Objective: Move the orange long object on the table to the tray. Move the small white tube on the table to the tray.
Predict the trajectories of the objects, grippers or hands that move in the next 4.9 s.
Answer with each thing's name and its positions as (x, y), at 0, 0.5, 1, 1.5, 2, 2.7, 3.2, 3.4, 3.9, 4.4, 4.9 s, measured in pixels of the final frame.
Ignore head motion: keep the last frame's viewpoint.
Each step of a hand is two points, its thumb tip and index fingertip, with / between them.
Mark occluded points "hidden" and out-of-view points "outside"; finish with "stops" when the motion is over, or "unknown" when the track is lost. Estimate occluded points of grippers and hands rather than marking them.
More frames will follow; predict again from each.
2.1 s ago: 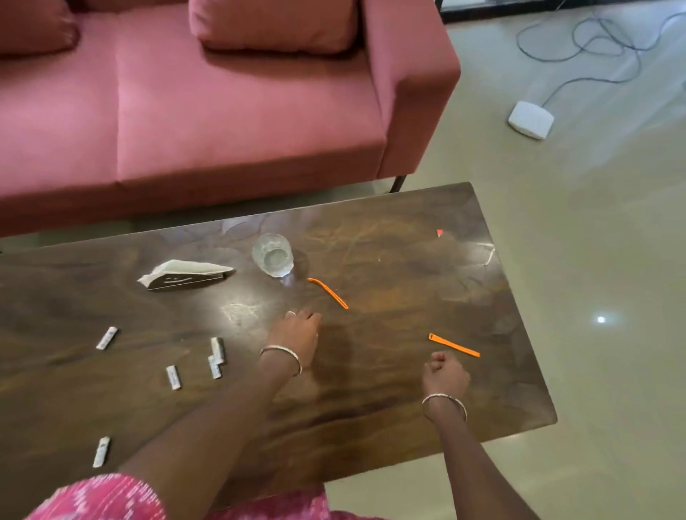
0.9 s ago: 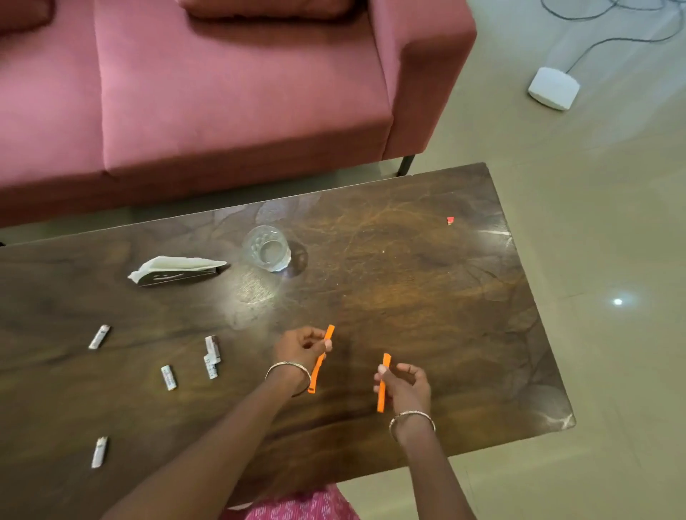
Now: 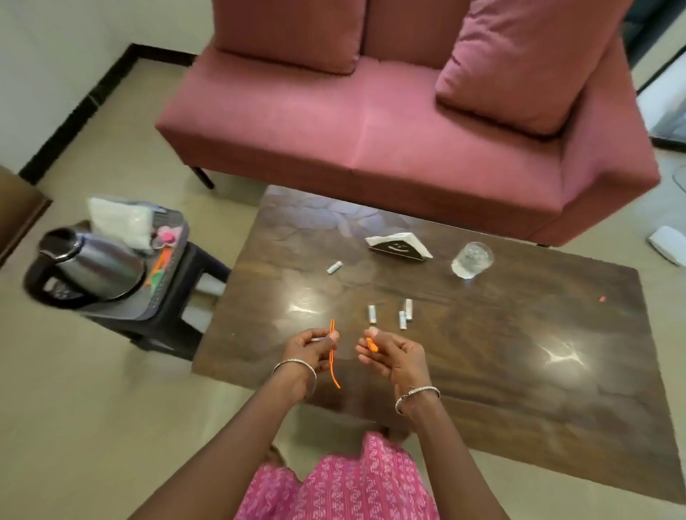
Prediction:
curved orange bag clip: (331, 355) (136, 391) (56, 383) (71, 311) (129, 276) (143, 273) (146, 277) (153, 266) stops
straight orange bag clip: (371, 344) (139, 364) (61, 382) (77, 312) (131, 275) (146, 273) (148, 277) (156, 267) stops
left hand: (337, 336)/(335, 335) (131, 371)/(140, 369) (49, 371)/(54, 369) (64, 302)/(67, 303) (69, 315)/(70, 313) (92, 317)/(94, 316) (104, 312)/(107, 311) (99, 308)/(101, 305) (103, 292)/(102, 289) (180, 314)/(184, 310) (290, 337)/(292, 340)
right hand: (371, 331)/(364, 336) (153, 381)/(154, 385) (59, 387)/(58, 392) (67, 318)/(70, 318) (138, 261)/(139, 262) (158, 264)/(153, 262) (154, 260)/(154, 261) (161, 264)/(155, 261) (166, 301)/(164, 298) (237, 335)/(235, 334) (358, 355)/(354, 351)

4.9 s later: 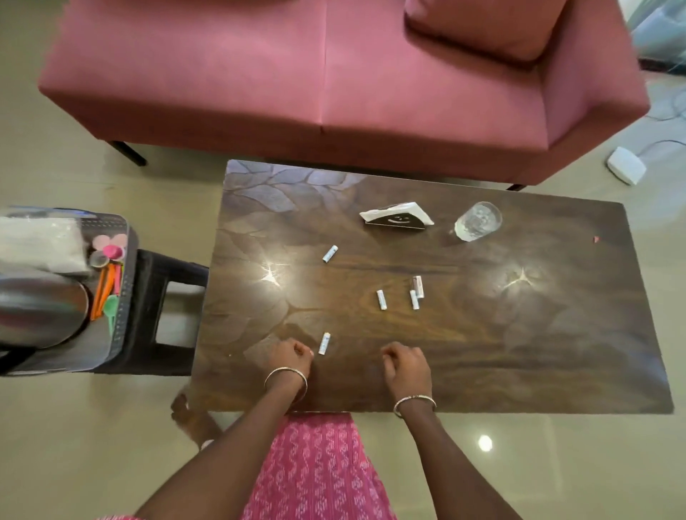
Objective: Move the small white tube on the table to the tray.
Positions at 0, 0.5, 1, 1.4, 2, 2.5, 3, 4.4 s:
small white tube: (324, 343) (325, 340) (328, 333) (285, 329) (120, 358) (62, 351) (79, 339) (81, 330)
small white tube: (382, 299) (382, 299) (382, 302) (342, 322) (181, 343) (89, 327) (88, 324) (82, 322)
left hand: (309, 354)/(312, 357) (333, 345)/(319, 341) (331, 333)/(327, 334) (286, 336)/(284, 319) (128, 362)/(113, 357) (61, 353)/(59, 350) (69, 338)/(73, 349) (76, 330)/(79, 338)
right hand: (390, 358)/(383, 353) (386, 307)/(391, 303) (384, 307)/(388, 305) (337, 332)/(345, 317) (175, 356)/(178, 344) (85, 333)/(83, 326) (88, 323)/(88, 321) (90, 317)/(94, 316)

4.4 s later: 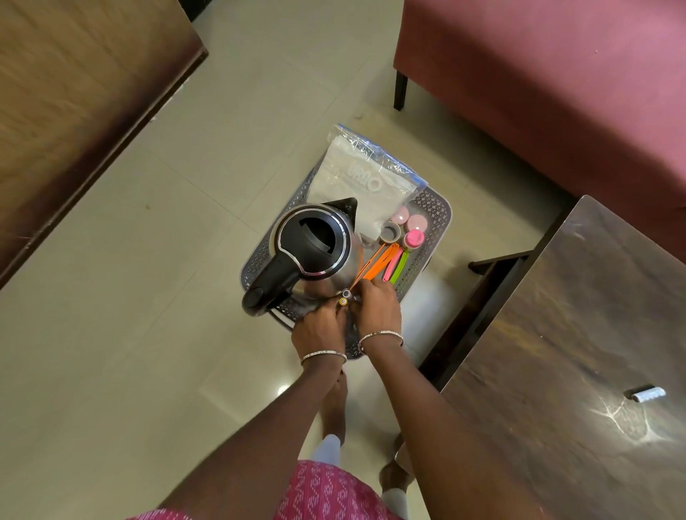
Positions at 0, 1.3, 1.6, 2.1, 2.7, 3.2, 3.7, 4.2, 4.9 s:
small white tube: (648, 395) (648, 395) (648, 395) (648, 395) (648, 395) (648, 395) (648, 395) (654, 401) (664, 457)
left hand: (343, 302)/(335, 308) (342, 297)/(337, 305) (344, 299)/(341, 306) (344, 299)/(341, 306) (401, 366)/(401, 362) (617, 473)/(621, 472) (681, 422)/(670, 409) (664, 407)/(653, 398) (670, 471)/(673, 460)
right hand: (358, 295)/(357, 293) (361, 295)/(362, 302) (359, 294)/(358, 295) (366, 296)/(363, 291) (480, 390)/(473, 381) outside outside outside outside

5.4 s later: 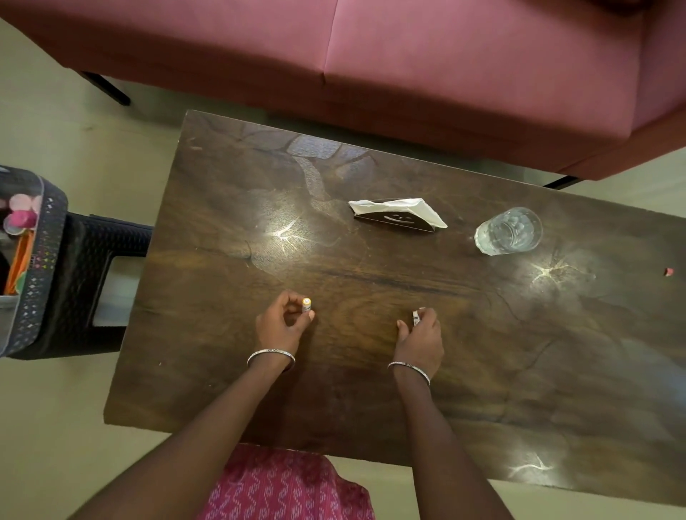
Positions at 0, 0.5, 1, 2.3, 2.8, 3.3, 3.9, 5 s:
small white tube: (307, 307) (294, 314) (203, 325) outside outside outside (0, 311) outside
small white tube: (395, 328) (389, 331) (253, 320) outside outside stops
left hand: (312, 314)/(306, 307) (299, 324)/(294, 314) (208, 331)/(206, 316) outside outside outside outside outside
right hand: (402, 322)/(419, 315) (388, 325)/(393, 330) (248, 323)/(251, 312) outside outside (3, 316)/outside (2, 310)/outside (1, 309)/outside

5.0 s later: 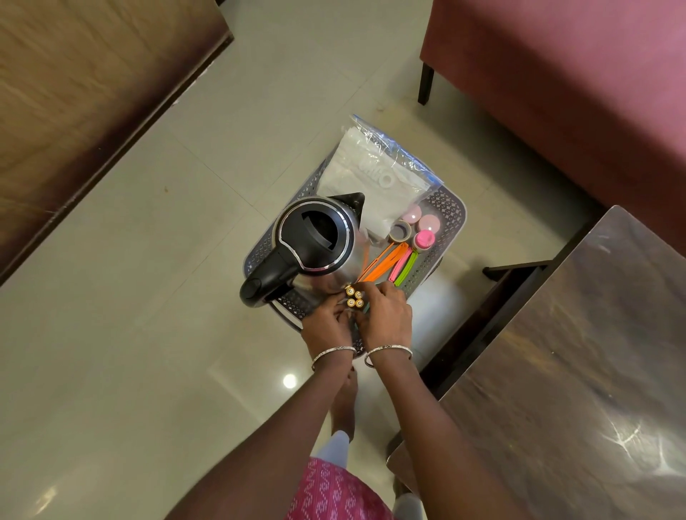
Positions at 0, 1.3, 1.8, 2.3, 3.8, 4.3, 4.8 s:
small white matchbox: outside outside outside outside (431, 413) (329, 327) (338, 311)
left hand: (347, 316)/(347, 294) (461, 412)/(463, 409) outside outside (442, 420)/(433, 415) (329, 326)/(319, 316) (331, 304)/(320, 307)
right hand: (361, 307)/(358, 284) (524, 445)/(520, 435) outside outside (499, 467)/(495, 460) (402, 361)/(396, 355) (371, 332)/(361, 326)

